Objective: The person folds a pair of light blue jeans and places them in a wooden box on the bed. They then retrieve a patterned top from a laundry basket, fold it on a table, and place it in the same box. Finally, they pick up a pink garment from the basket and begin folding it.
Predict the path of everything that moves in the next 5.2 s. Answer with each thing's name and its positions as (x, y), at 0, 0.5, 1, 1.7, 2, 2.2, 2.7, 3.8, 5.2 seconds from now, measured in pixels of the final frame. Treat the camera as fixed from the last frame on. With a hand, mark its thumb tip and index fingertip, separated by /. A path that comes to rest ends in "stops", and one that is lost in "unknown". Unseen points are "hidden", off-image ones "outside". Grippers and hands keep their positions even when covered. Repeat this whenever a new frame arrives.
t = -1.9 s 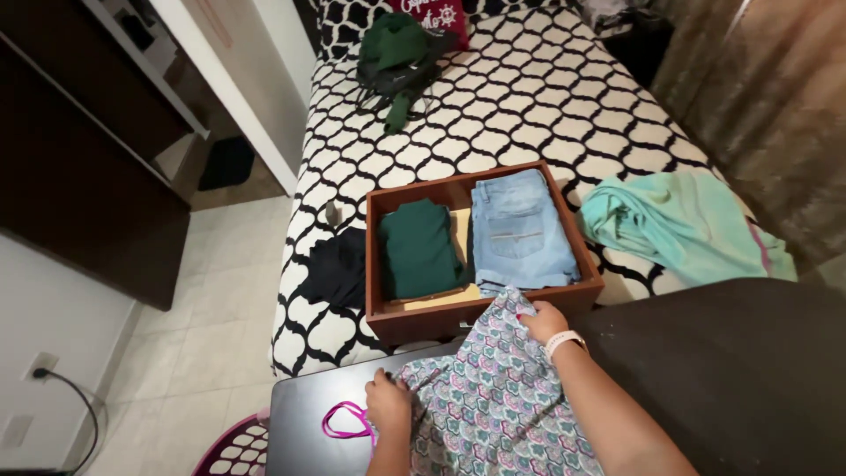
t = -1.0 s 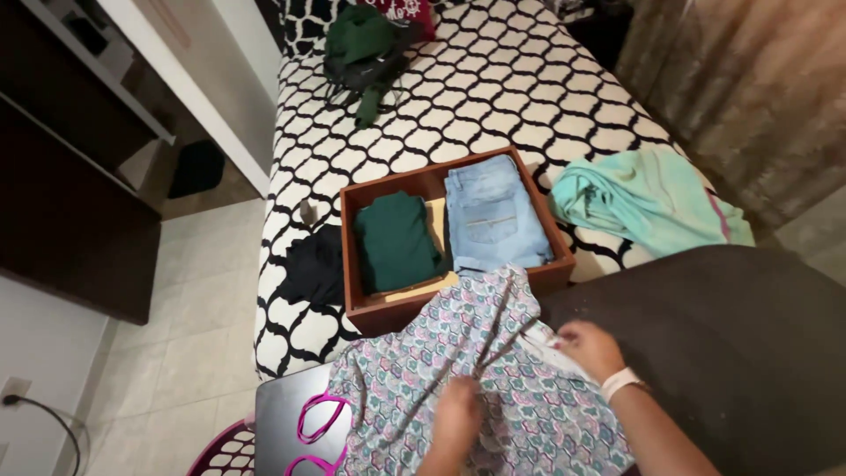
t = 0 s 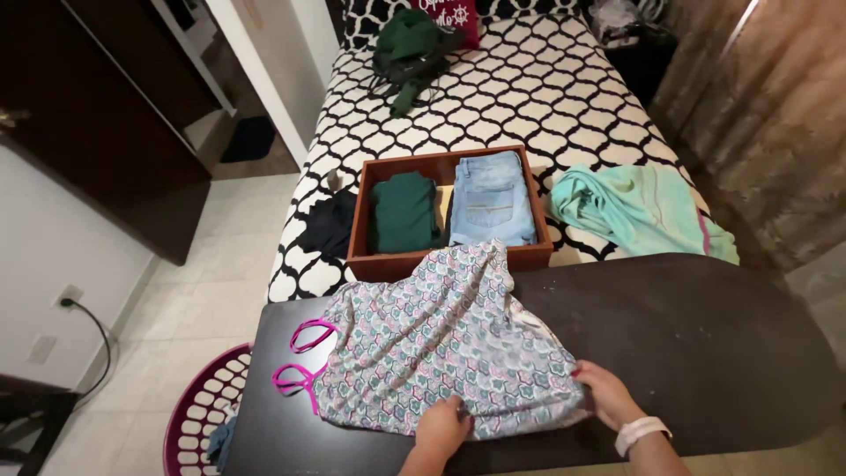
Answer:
patterned top with pink straps: (439, 350) (442, 352) (437, 331) (435, 327) (435, 319) (439, 314) (447, 279) (493, 295) (466, 363)
left hand: (467, 415)/(458, 405) (389, 417)/(359, 407) (375, 371)/(372, 373) (355, 362)/(358, 353) (346, 347)/(347, 345) (346, 347)/(346, 334) (311, 296)/(311, 284) (331, 291)/(326, 291) (374, 356)/(375, 352)
right hand: (572, 378)/(570, 374) (572, 394)/(577, 405) (576, 364)/(575, 354) (569, 344)/(563, 335) (568, 330)/(569, 321) (584, 330)/(578, 320) (598, 268)/(603, 251) (679, 231)/(666, 235) (556, 344)/(556, 348)

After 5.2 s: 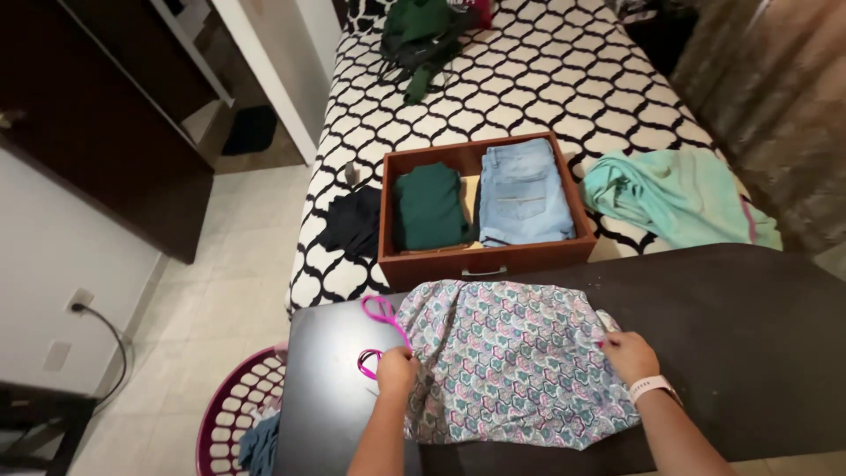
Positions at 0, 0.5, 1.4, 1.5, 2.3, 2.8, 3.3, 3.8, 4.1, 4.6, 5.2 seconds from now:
patterned top with pink straps: (509, 364) (504, 364) (493, 359) (497, 358) (541, 359) (537, 368) (538, 357) (527, 357) (533, 358) (534, 360) (520, 356)
left hand: (412, 359)/(411, 355) (498, 380)/(491, 368) (538, 373)/(539, 378) (553, 415)/(552, 416) (440, 369)/(441, 368) (442, 344)/(436, 324) (429, 306)/(427, 295) (433, 367)/(418, 360) (424, 358)/(424, 356) (431, 354)/(424, 359) (466, 354)/(472, 340)
right hand: (604, 343)/(603, 347) (578, 318)/(581, 317) (557, 326)/(557, 330) (569, 317)/(578, 320) (605, 345)/(606, 330) (608, 362)/(625, 350) (669, 309)/(656, 301) (625, 347)/(631, 364) (662, 363)/(669, 326) (649, 363)/(652, 335) (634, 331)/(634, 310)

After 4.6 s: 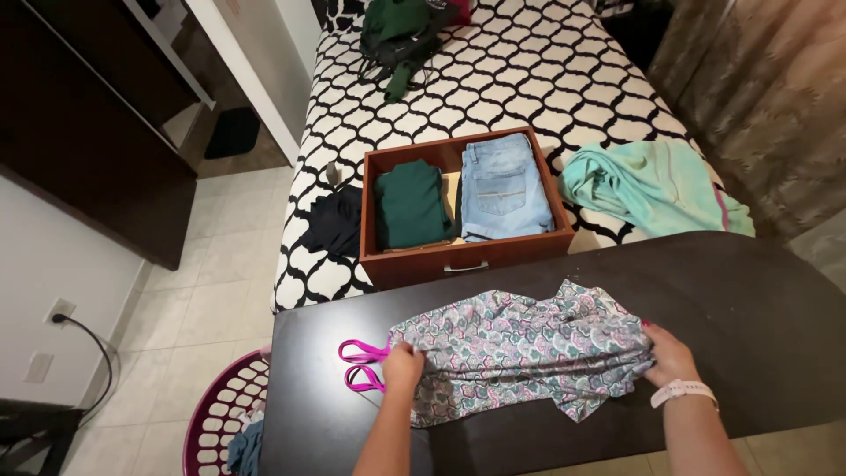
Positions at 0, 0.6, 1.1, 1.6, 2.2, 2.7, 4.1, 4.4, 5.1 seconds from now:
patterned top with pink straps: (522, 353) (508, 351) (526, 351) (521, 357) (529, 363) (493, 356) (510, 345) (573, 400) (545, 406)
left hand: (420, 351)/(414, 357) (455, 350)/(460, 336) (501, 368)/(499, 359) (462, 377)/(456, 371) (451, 329)/(449, 326) (405, 276)/(406, 273) (347, 286)/(349, 292) (344, 320)/(342, 315) (378, 305)/(374, 320)
right hand: (635, 352)/(637, 324) (618, 322)/(618, 301) (653, 311)/(647, 287) (610, 351)/(614, 343) (540, 367)/(536, 349) (547, 348)/(544, 338) (687, 252)/(683, 261) outside (676, 252)/(670, 256)

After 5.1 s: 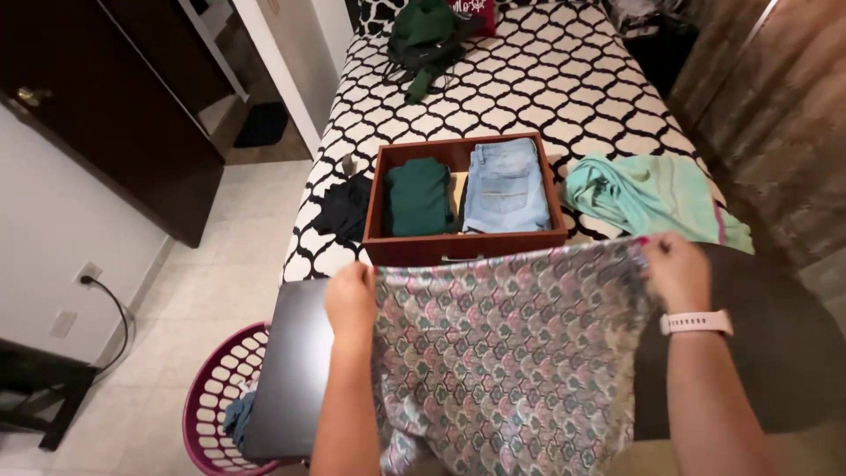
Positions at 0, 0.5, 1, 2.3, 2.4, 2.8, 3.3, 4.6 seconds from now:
patterned top with pink straps: (505, 360) (485, 325) (480, 312) (480, 312) (479, 314) (465, 313) (450, 307) (475, 356)
left hand: (369, 268)/(364, 282) (382, 261)/(378, 266) (461, 317)/(444, 294) (373, 326)/(356, 312) (363, 326)/(349, 319) (365, 307)/(356, 297) (328, 303)/(334, 317) (561, 463)/(560, 435)
right hand: (650, 241)/(645, 245) (572, 250)/(572, 250) (516, 298)/(521, 282) (433, 332)/(432, 308) (421, 331)/(421, 304) (388, 332)/(386, 306) (389, 329)/(389, 305) (581, 426)/(590, 426)

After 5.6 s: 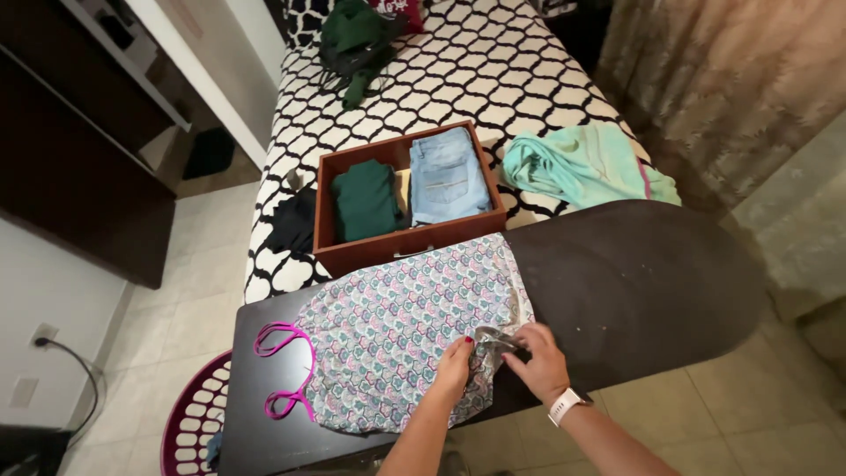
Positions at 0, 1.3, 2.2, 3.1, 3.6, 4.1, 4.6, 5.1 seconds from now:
patterned top with pink straps: (410, 333) (425, 338) (427, 333) (423, 319) (423, 319) (423, 319) (436, 314) (441, 316)
left hand: (470, 342)/(475, 348) (488, 382)/(476, 356) (482, 351)/(471, 327) (472, 338)/(461, 313) (381, 318)/(356, 309) (411, 317)/(398, 297) (345, 294)/(339, 285) (323, 310)/(322, 307)
right hand: (506, 356)/(513, 338) (542, 356)/(551, 360) (537, 300)/(541, 308) (496, 284)/(495, 275) (518, 279)/(534, 260) (430, 308)/(432, 283) (417, 274)/(428, 255) (373, 295)/(374, 274)

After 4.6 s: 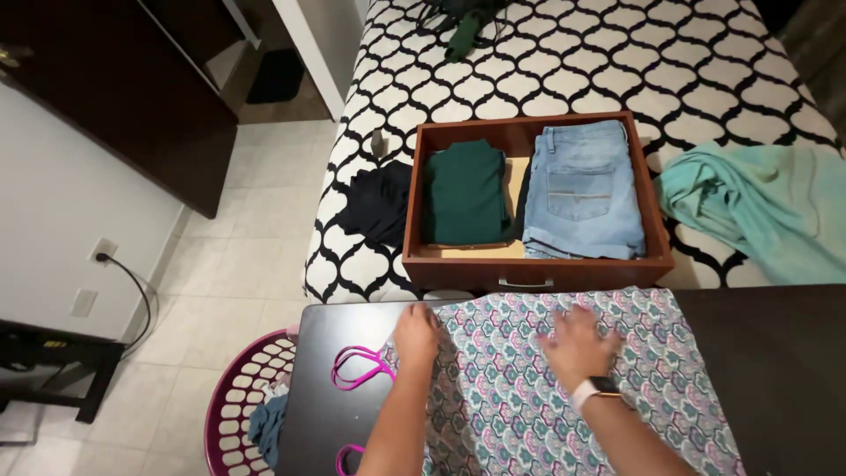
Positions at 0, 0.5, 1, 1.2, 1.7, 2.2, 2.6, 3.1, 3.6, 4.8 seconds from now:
patterned top with pink straps: (555, 393) (556, 390) (551, 392) (551, 392) (556, 401) (554, 405) (552, 419) (552, 419) (551, 417) (551, 384)
left hand: (432, 322)/(425, 308) (403, 336)/(400, 329) (487, 385)/(476, 356) (470, 395)/(450, 365) (416, 468)/(376, 463) (401, 460)/(392, 445) (449, 468)/(425, 437) outside/(485, 463) outside (420, 412)/(408, 406)
right hand: (540, 336)/(556, 309) (474, 344)/(475, 313) (492, 401)/(489, 367) (537, 404)/(547, 368) (490, 462)/(483, 428) outside/(477, 462) (582, 467)/(589, 425) outside/(726, 466) outside (693, 424)/(701, 427)

